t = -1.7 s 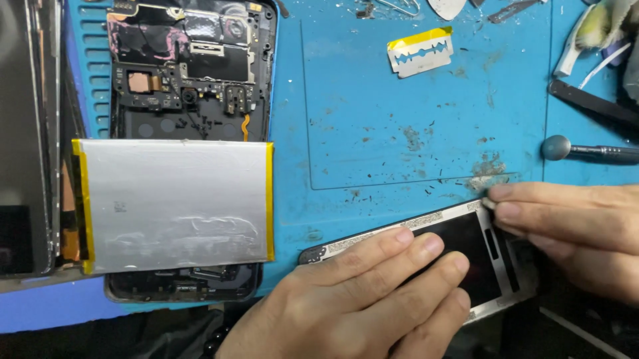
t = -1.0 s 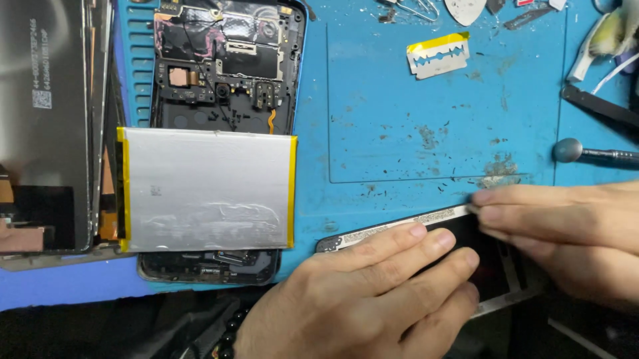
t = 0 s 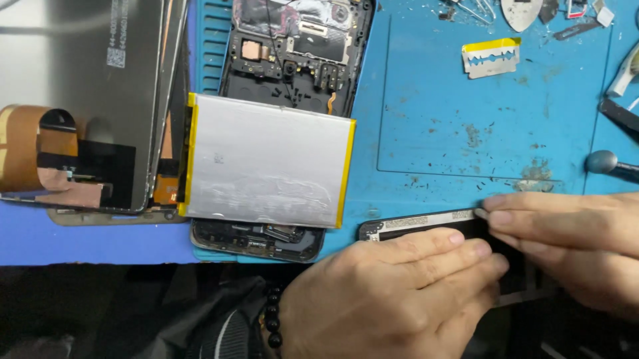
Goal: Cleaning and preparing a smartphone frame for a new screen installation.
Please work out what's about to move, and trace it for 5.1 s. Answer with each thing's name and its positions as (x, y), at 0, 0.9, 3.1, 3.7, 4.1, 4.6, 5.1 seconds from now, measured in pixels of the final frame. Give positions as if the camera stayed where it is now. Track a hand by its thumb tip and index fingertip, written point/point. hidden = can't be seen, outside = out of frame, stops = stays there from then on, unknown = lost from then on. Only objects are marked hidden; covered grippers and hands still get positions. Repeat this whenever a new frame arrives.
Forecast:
smartphone frame: (459, 261) (421, 228) (513, 254) (539, 261) outside (497, 128) (469, 166)
thin metal scraping tool: (483, 213) (452, 219) (599, 201) (581, 175) outside outside hidden
left hand: (477, 303)/(477, 284) (461, 311)/(462, 288) (490, 309)/(503, 279) (504, 322)/(533, 295) (592, 327)/(625, 295) unknown
right hand: (517, 238)/(519, 237) (507, 254)/(508, 251) (620, 203)/(599, 208) (595, 202)/(607, 185) (583, 228)/outside (552, 216)/(590, 186) outside

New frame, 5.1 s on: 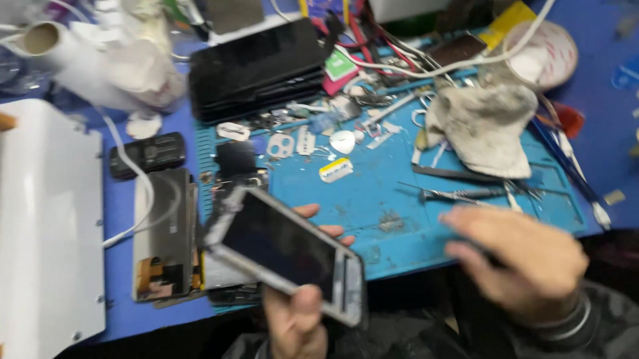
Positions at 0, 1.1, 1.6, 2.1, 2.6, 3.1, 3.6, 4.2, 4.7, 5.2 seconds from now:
smartphone frame: (285, 251) (212, 324) (225, 323) (218, 326) (224, 332) (226, 326) (245, 330) (251, 324) (248, 321) (255, 319)
dirty white cloth: (483, 125) (485, 149) (492, 135) (552, 231) (418, 237) (480, 278) (467, 214) (511, 271) outside (618, 303)
left hand: (310, 293)/(299, 214) (270, 276)/(301, 297) (243, 292)/(289, 272) outside/(276, 272) outside/(274, 276) outside/(264, 269) outside/(296, 282) outside/(308, 281) outside/(309, 276) (288, 316)/(332, 286)
right hand: (449, 237)/(456, 213) (507, 196)/(503, 187) (518, 132)/(524, 116) (500, 248)/(492, 221) (419, 259)/(380, 241) (476, 281)/(432, 269) (469, 219)/(429, 199) (499, 228)/(439, 205) outside/(547, 352) (474, 245)/(436, 236)

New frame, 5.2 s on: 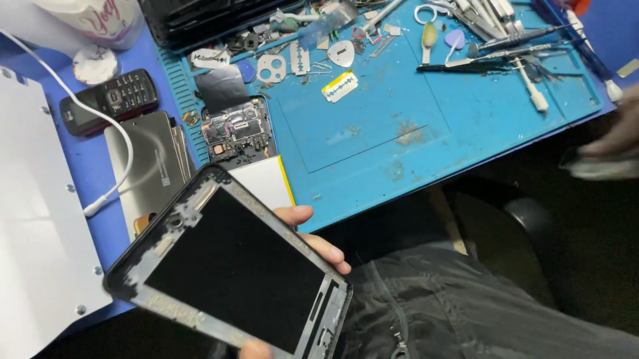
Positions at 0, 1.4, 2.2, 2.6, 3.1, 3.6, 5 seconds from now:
smartphone frame: (235, 271) (392, 212) (362, 163) (308, 156) (297, 155) (280, 171) (334, 159)
dirty white cloth: (604, 165) outside (511, 32) stops
small toothbrush with yellow-green bristles: (428, 40) (428, 40) (428, 100) (428, 128) (419, 139) (433, 160) (437, 219)
left hand: (271, 258)/(316, 216) (403, 238)/(405, 159) (299, 151)/(386, 124) (244, 175)/(315, 98) (223, 180)/(289, 98) (233, 211)/(283, 125) (268, 150)/(343, 126)
right hand: (462, 137)/(420, 138) outside (452, 64)/(433, 28) (458, 140)/(458, 122) (450, 143)/(442, 124) (450, 143)/(439, 136) (441, 185)/(431, 190)

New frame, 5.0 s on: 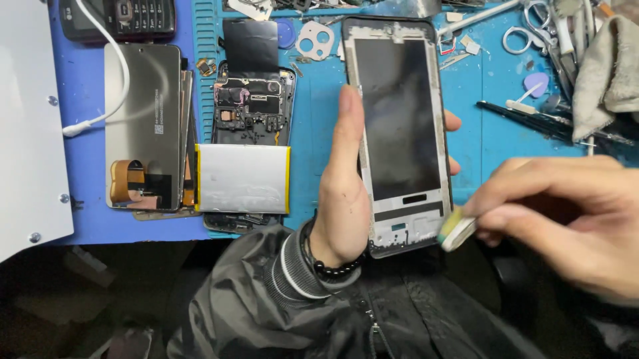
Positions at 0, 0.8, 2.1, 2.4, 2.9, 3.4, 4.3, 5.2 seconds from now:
smartphone frame: (397, 135) (412, 177) (409, 191) (411, 193) (413, 209) (403, 277) (408, 274) (409, 275)
small toothbrush with yellow-green bristles: (457, 230) (506, 135) (481, 152) (443, 253) (459, 223) (489, 192) (388, 195) (545, 114)
left hand: (328, 94)/(425, 100) (370, 124)/(447, 146) (376, 132)/(451, 166) (369, 141)/(445, 169) (377, 157)/(446, 180) (349, 237)/(430, 234) (361, 237)/(430, 245) (364, 239)/(430, 235)
right hand: (494, 207)/(479, 208) (541, 87)/(529, 82) (489, 162)/(481, 157) (479, 181)/(467, 179) (487, 173)/(474, 167) (503, 204)/(509, 186) (429, 211)/(419, 193) (481, 214)/(478, 207)

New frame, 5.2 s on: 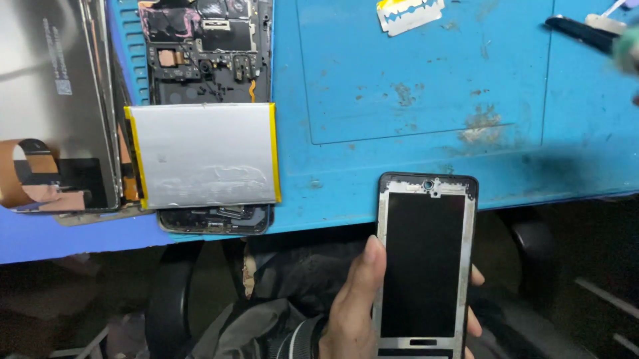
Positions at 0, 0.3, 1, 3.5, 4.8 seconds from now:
smartphone frame: (424, 275) (425, 275) (427, 274) hidden (402, 260)
small toothbrush with yellow-green bristles: (627, 50) (476, 185) (409, 179) (407, 132) (392, 167)
right hand: (508, 194)/(506, 187) (504, 208)/(497, 196) (429, 195)/(432, 178) (449, 151)/(447, 131) (438, 181)/(440, 161)

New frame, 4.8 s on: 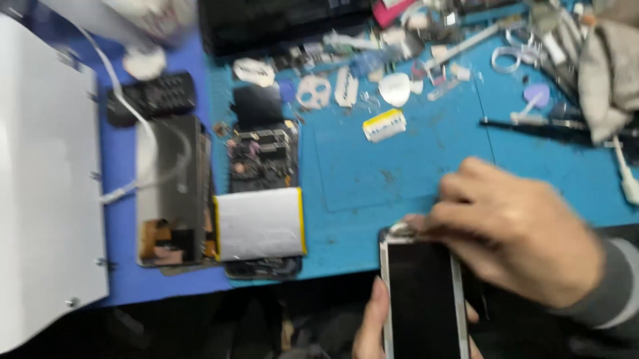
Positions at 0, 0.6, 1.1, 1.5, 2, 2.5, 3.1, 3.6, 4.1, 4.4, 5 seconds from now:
smartphone frame: (421, 304) (444, 312) (441, 308) (453, 313) (478, 322) (450, 246) (429, 242) (431, 244) (420, 241) (419, 242) (394, 244)
small toothbrush with yellow-green bristles: (403, 229) (487, 233) (413, 227) (443, 228) (485, 231) (527, 200) (532, 225) (499, 216) (510, 224) (470, 213) (361, 213)
left hand: (370, 284)/(450, 299) (395, 276)/(465, 286) (393, 279)/(468, 295) (400, 276)/(471, 285) (380, 272)/(446, 334) (461, 346)/(440, 276) (465, 281)/(475, 253) (465, 280)/(472, 254) (459, 277)/(465, 251) (455, 284)/(460, 255) (452, 295)/(457, 262)
right hand: (439, 239)/(436, 224) (503, 241)/(513, 237) (475, 236)/(457, 222) unknown

